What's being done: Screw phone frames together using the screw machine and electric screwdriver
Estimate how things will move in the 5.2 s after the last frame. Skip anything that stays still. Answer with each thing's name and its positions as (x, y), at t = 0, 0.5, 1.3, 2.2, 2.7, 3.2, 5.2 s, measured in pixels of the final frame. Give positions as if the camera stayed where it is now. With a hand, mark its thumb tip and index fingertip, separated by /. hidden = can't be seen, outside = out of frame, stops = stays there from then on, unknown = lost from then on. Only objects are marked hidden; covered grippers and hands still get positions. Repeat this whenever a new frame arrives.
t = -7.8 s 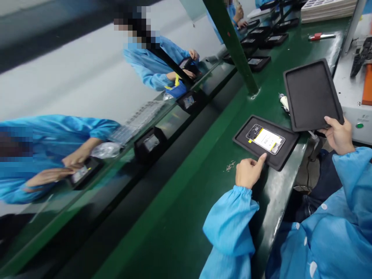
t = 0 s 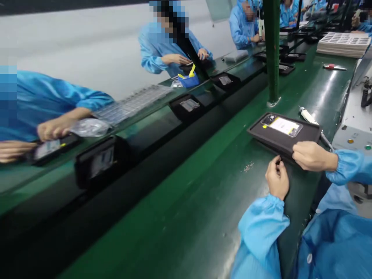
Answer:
black foam tray: (283, 134) (288, 145) (289, 139) stops
phone frame with white battery: (282, 125) (286, 132) outside (348, 155) (333, 162) (330, 161) outside
phone frame with white battery: hidden hidden outside outside outside (289, 137) (289, 137)
left hand: (282, 163)/(282, 157) (279, 155)/(274, 153) outside (345, 166)/(331, 156) (345, 178)/(340, 172) (342, 171)/(338, 171) (329, 169)/(333, 160)
right hand: (292, 156)/(295, 158) (286, 140)/(288, 137) outside outside unknown

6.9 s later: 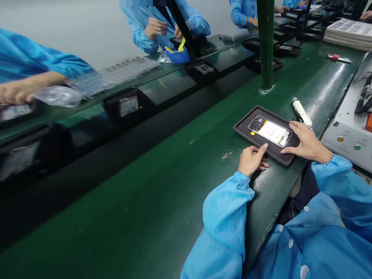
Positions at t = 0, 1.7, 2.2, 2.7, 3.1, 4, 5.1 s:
black foam tray: hidden hidden (257, 60) (246, 64) (240, 76) (280, 132) (278, 129)
phone frame with white battery: hidden hidden (257, 56) (248, 61) (240, 71) (283, 122) (251, 145)

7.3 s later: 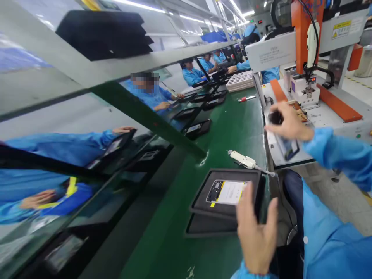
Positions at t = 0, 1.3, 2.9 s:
phone frame with white battery: (282, 135) (291, 107) hidden
left hand: (265, 203)/(248, 188) (228, 218)/(217, 214) (235, 210)/(220, 213)
right hand: (265, 129)/(266, 116) (310, 142)/(320, 145) (233, 173)/(234, 174)

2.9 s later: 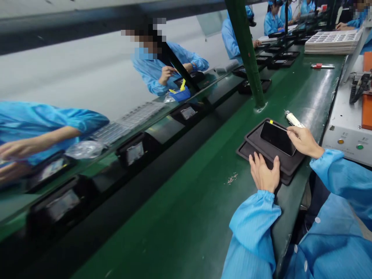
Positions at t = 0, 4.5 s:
right hand: (289, 129)/(287, 131) (269, 182)/(273, 177)

